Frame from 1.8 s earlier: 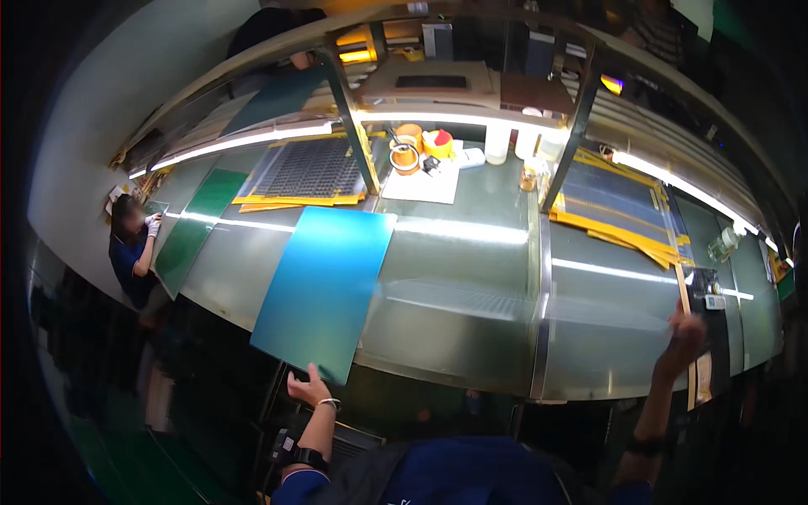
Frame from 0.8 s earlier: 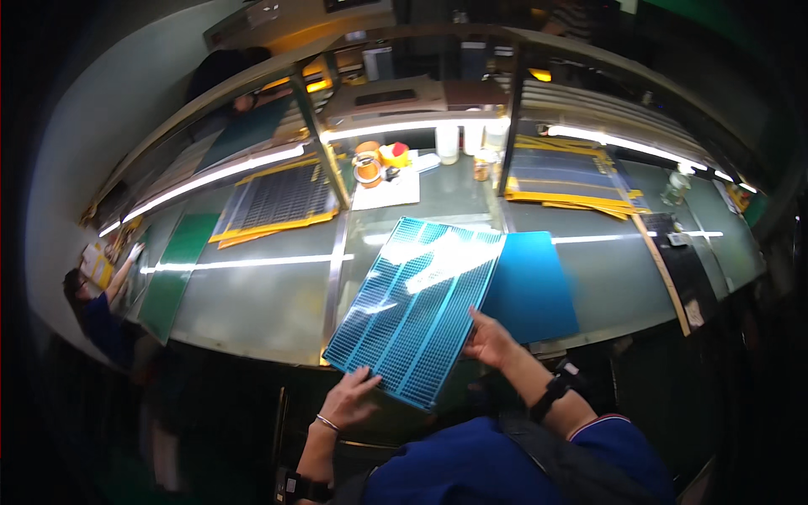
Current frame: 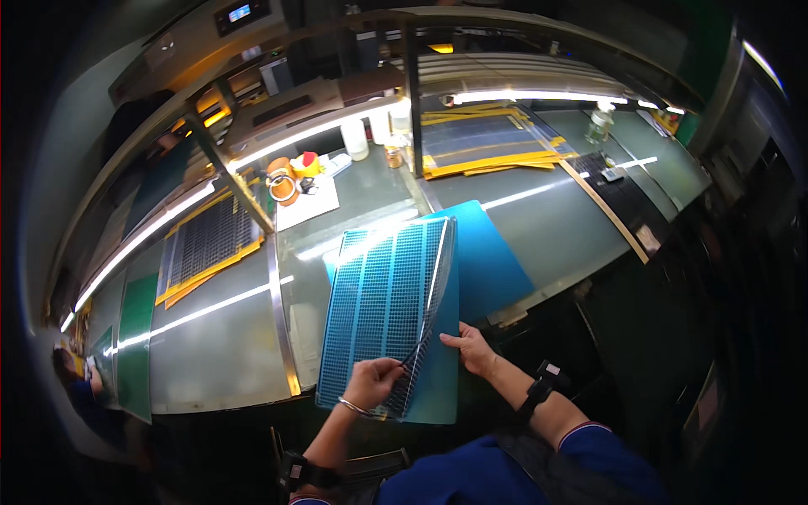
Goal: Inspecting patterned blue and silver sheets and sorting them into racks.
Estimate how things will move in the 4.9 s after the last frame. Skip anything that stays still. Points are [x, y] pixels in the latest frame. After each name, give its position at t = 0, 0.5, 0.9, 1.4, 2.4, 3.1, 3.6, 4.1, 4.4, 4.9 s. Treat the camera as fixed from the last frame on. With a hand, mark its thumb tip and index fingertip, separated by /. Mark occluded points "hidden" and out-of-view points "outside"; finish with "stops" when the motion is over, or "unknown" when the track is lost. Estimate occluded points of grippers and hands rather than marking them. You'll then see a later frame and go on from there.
blue sheet: [398, 316] [667, 384] [660, 494] [621, 491] [629, 483] [624, 487] [631, 498] hidden hidden hidden
clear film with dense black grid: [383, 313] [394, 295] [523, 339] hidden hidden hidden hidden hidden [411, 317] [412, 328]
left hand: [395, 369]/[397, 365] [387, 339]/[384, 343] [533, 366]/[526, 365] [555, 376]/[549, 373] [568, 375]/[563, 370] [558, 361]/[554, 353] [536, 356]/[533, 344] [349, 358]/[346, 348] [392, 407]/[390, 396] [354, 398]/[357, 391]
right hand: [444, 335]/[441, 329] [654, 433]/[658, 426] outside outside [612, 504]/[620, 502] [611, 502]/[618, 499] [614, 502]/outside [554, 447]/[554, 441] [553, 328]/[540, 332] [538, 312]/[539, 326]

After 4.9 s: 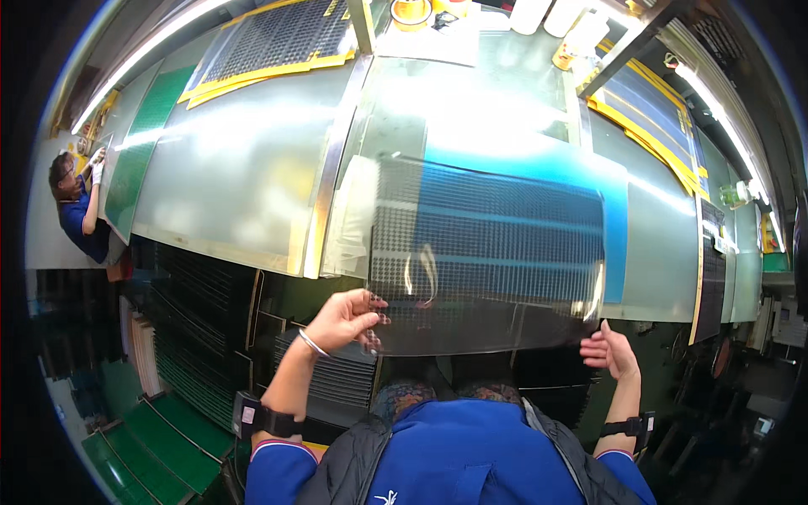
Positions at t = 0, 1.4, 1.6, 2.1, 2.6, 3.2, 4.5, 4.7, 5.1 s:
clear film with dense black grid: [486, 259] [523, 218] [523, 217] [521, 229] [519, 223] [517, 224] [526, 221] stops
left hand: [378, 316]/[385, 306] [409, 284]/[431, 248] [409, 284]/[430, 248] [402, 286]/[422, 249] [396, 291]/[416, 253] [402, 292]/[414, 253] [426, 139]/[426, 123] [424, 140]/[425, 123] [451, 143]/[423, 110]
right hand: [606, 323]/[594, 333] [628, 270]/[632, 262] [627, 270]/[632, 261] [636, 234]/[638, 212] [616, 183]/[615, 173] [615, 185]/[614, 175] [607, 308]/[628, 268] [605, 307]/[622, 273] [605, 198]/[620, 179]

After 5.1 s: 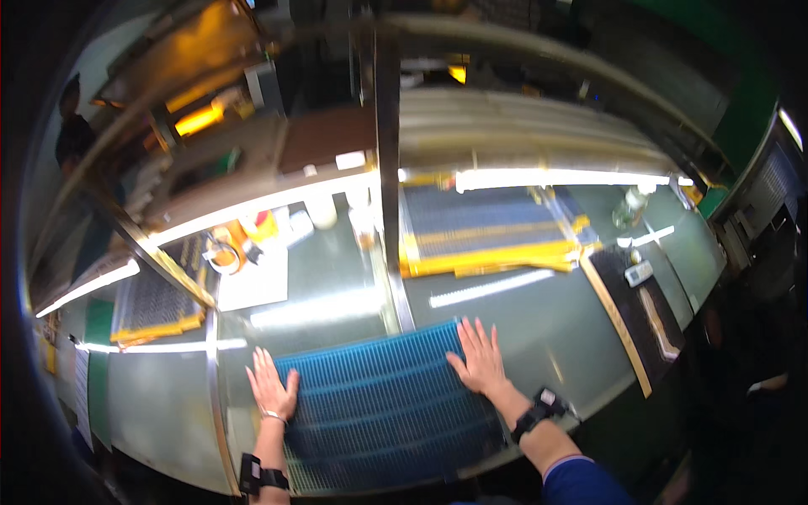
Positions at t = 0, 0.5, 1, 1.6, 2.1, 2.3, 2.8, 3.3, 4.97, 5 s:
blue sheet: [385, 410] [385, 410] [362, 447] outside [467, 37] [467, 37] hidden hidden hidden hidden
clear film with dense black grid: [385, 410] [385, 410] [366, 438] hidden hidden hidden hidden hidden hidden hidden
silver-white sheet with green back: hidden [86, 252] [86, 252] [86, 252] [86, 252] [87, 263] [114, 407] [136, 445] [228, 492] [227, 494]
left hand: [293, 373]/[263, 352] [334, 499]/[294, 471] [237, 482]/[223, 472] [198, 447]/[190, 439] [105, 319]/[115, 312] [90, 296]/[96, 292] [132, 470]/[131, 466] [189, 500]/[191, 489] outside outside
right hand: [449, 358]/[461, 327] [486, 476]/[498, 437] [501, 462]/[499, 462] [583, 49]/[579, 53] [392, 318]/[387, 318] [374, 370]/[366, 363] [340, 359]/[334, 358] outside/[198, 495] outside outside

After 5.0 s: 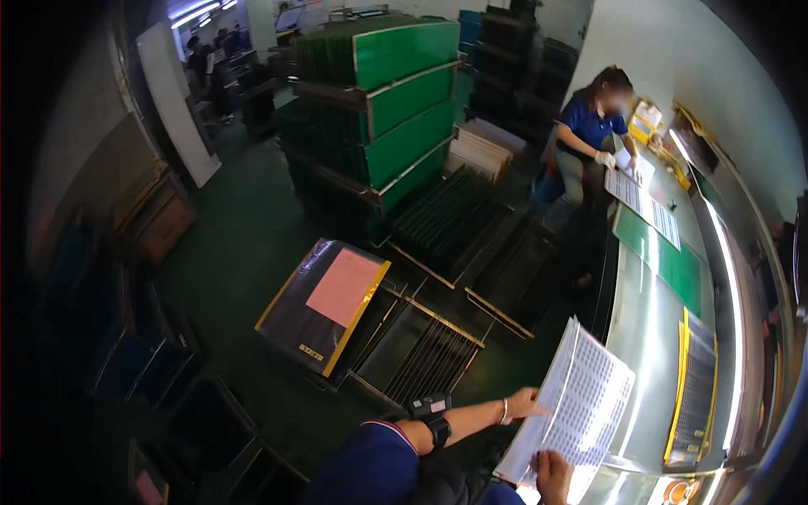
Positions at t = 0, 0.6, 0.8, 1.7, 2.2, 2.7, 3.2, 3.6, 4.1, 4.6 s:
silver-white sheet with green back: [568, 412] [396, 286] [375, 301] [386, 348] [382, 345] [388, 343] [388, 343] [388, 343] [388, 343] hidden
clear film with rows of small black marks: [574, 412] [610, 455] [620, 467] [632, 469] [632, 471] [634, 477] [658, 460] [638, 469] [609, 480] [575, 490]
silver-white sheet with copper edge: hidden hidden hidden hidden hidden hidden hidden [381, 335] [390, 324] [574, 318]
left hand: [547, 414]/[550, 406] [395, 313]/[394, 306] [372, 320]/[372, 313] [383, 352]/[388, 340] [380, 347]/[383, 340] [398, 346]/[388, 320] [378, 356]/[374, 343] [379, 349]/[375, 343] [369, 330]/[367, 330] [497, 326]/[507, 313]
right hand: [539, 455]/[536, 456] outside outside outside outside outside outside outside outside outside

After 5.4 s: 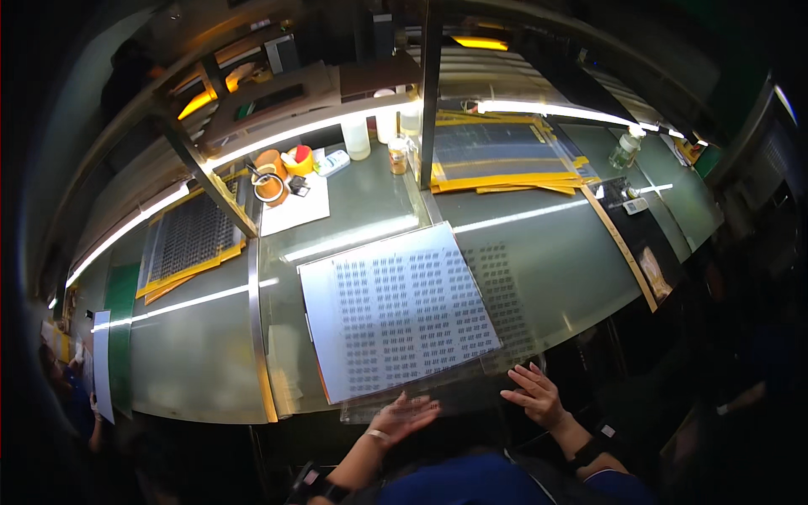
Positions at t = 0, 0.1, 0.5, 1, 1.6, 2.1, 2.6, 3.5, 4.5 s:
clear film with rows of small black marks: [432, 322] [425, 332] [424, 334] [404, 300] [393, 312] [393, 314] stops
left hand: [402, 395]/[420, 396] [368, 415]/[390, 416] [335, 416]/[350, 419] [334, 377]/[331, 363] [336, 403]/[336, 377] [338, 406]/[339, 379] [337, 406]/[339, 379] [329, 415]/[331, 386] [334, 416]/[336, 388]
right hand: [516, 395]/[505, 392] [507, 408]/[505, 388] [522, 368]/[518, 370] [494, 318]/[496, 311] [492, 300]/[492, 289] [495, 298]/[493, 287] [495, 299]/[494, 288] [474, 273]/[466, 255] [443, 240]/[437, 230]

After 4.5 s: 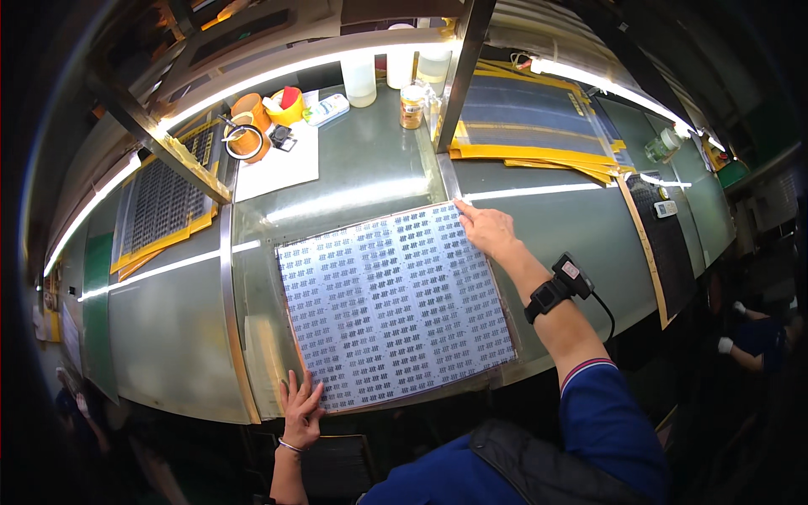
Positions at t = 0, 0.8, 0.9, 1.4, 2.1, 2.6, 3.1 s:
clear film with rows of small black marks: [394, 309] [397, 308] [403, 305] [400, 305] [398, 305] [398, 305] [390, 336]
silver-white sheet with copper edge: [394, 309] [394, 309] [394, 309] [394, 309] [394, 309] [394, 309] [391, 333]
left hand: [322, 414]/[325, 386] [313, 271]/[290, 251] [309, 266]/[290, 245] [288, 260]/[277, 247] [311, 261]/[282, 239] [352, 401]/[319, 365] [323, 423]/[320, 407]
right hand: [463, 220]/[457, 205] [454, 231]/[465, 205] [451, 231]/[463, 204] [507, 360]/[513, 305] [446, 242]/[449, 210] [494, 367]/[510, 321] [496, 396]/[484, 395]

